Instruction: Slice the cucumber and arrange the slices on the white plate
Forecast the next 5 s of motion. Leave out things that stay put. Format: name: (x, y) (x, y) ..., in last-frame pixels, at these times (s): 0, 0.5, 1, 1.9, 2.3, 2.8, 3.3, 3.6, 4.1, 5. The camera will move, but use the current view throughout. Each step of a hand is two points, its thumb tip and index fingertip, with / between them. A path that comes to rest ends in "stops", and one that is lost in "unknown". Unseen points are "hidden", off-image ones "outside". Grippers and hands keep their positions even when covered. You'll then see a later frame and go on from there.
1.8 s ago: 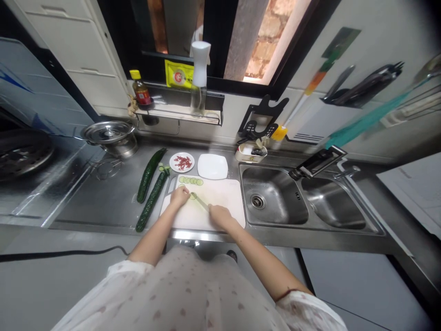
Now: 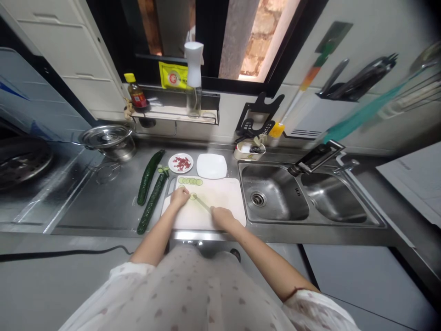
kitchen knife: (206, 206) (208, 209) (212, 214) (225, 206) (224, 205) (224, 205) (224, 207) (227, 211) (226, 210) (213, 214)
cucumber slice: (194, 197) (194, 197) (194, 196) (195, 197) (184, 191) (182, 189) stops
cucumber slice: hidden hidden hidden hidden hidden hidden (199, 182) (199, 182) (199, 188) (196, 196)
left hand: (188, 195)/(187, 194) (188, 196)/(188, 194) (189, 194)/(188, 194) (191, 195)/(191, 195) (180, 190)/(181, 190) (179, 189)/(179, 185) (196, 183)/(196, 180) (198, 182)/(198, 180) (195, 187)/(196, 186) (189, 195)/(192, 192)
right hand: (216, 214)/(213, 214) (220, 219)/(216, 218) (223, 224)/(219, 221) (229, 214)/(229, 215) (228, 213)/(228, 214) (229, 215)/(228, 212) (228, 219)/(230, 208) (231, 220)/(233, 222) (230, 219)/(232, 223) (220, 223)/(223, 226)

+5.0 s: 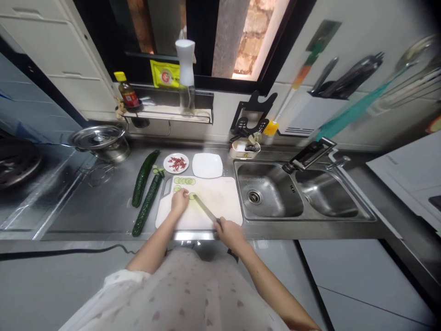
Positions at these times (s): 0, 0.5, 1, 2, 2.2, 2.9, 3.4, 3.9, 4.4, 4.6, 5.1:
right hand: (217, 223)/(220, 225) (216, 224)/(218, 224) (214, 224)/(216, 225) (216, 224)/(218, 225) (214, 222)/(216, 223) (213, 218)/(214, 219) stops

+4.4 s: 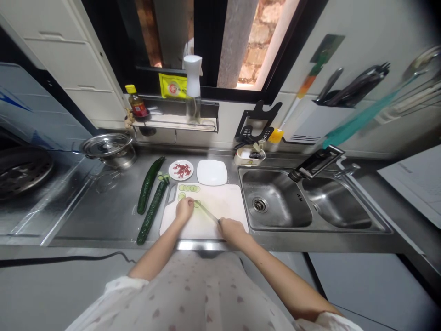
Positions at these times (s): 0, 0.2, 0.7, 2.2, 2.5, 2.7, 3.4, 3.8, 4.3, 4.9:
kitchen knife: (212, 215) (212, 216) (211, 217) (228, 212) stops
cucumber slice: (196, 204) (196, 204) (196, 204) (184, 201) (182, 200) stops
cucumber slice: hidden hidden hidden hidden hidden hidden (198, 188) (199, 189) (199, 190) (201, 207)
left hand: (191, 203)/(194, 201) (191, 203)/(194, 201) (191, 203)/(194, 202) (181, 201)/(182, 200) (177, 202)/(178, 199) (177, 201)/(178, 199) (195, 189)/(197, 187) (195, 188)/(197, 187) (197, 190)/(198, 190) (198, 205)/(199, 204)
right hand: (221, 225)/(222, 226) (222, 227)/(223, 228) (221, 228)/(222, 229) (233, 223)/(235, 228) stops

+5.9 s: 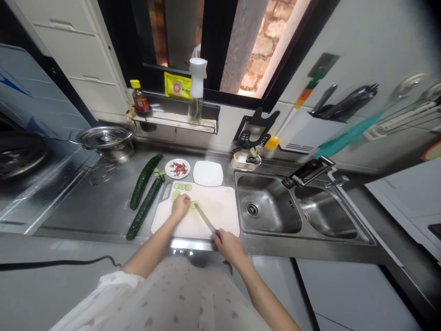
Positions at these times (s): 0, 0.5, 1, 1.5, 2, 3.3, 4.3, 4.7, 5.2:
kitchen knife: (209, 223) (208, 224) (208, 222) (207, 221) (208, 223) (207, 221) (209, 217) (212, 215) (213, 213)
right hand: (215, 234)/(218, 236) (216, 235)/(218, 236) (215, 232)/(217, 233) (214, 232)/(216, 233) (214, 235)/(217, 236) (215, 233)/(216, 234) (218, 226)/(220, 227) stops

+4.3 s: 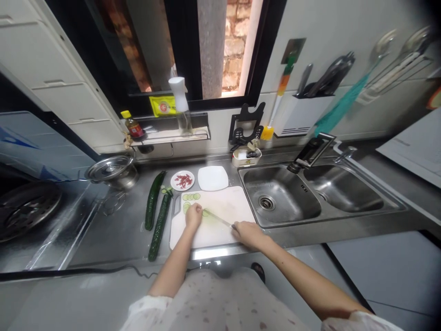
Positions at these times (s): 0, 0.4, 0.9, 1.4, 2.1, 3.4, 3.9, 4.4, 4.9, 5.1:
kitchen knife: (223, 222) (226, 219) (227, 217) stops
cucumber slice: (205, 212) (205, 212) (206, 212) (188, 213) hidden hidden (188, 216) stops
left hand: (200, 210)/(201, 208) (199, 209)/(201, 208) (203, 214)/(204, 212) (187, 213)/(187, 211) (191, 206)/(190, 201) (202, 209)/(207, 209) (207, 213)/(212, 214) (209, 214)/(209, 218) stops

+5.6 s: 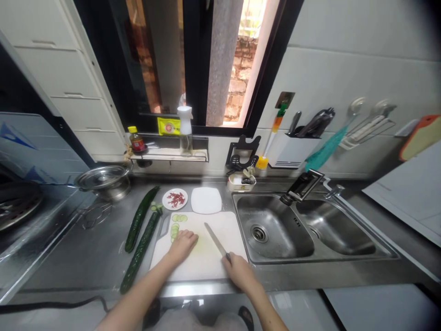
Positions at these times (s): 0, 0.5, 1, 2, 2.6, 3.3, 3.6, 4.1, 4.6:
kitchen knife: (219, 245) (217, 249) (214, 256) (213, 259) (213, 262) (209, 257) stops
left hand: (196, 239)/(196, 241) (191, 238)/(193, 236) (188, 235)/(188, 232) stops
right hand: (225, 257)/(227, 261) (226, 262)/(228, 265) (223, 269)/(226, 271) (222, 271)/(226, 273) (222, 276)/(226, 276) (219, 271)/(222, 274) stops

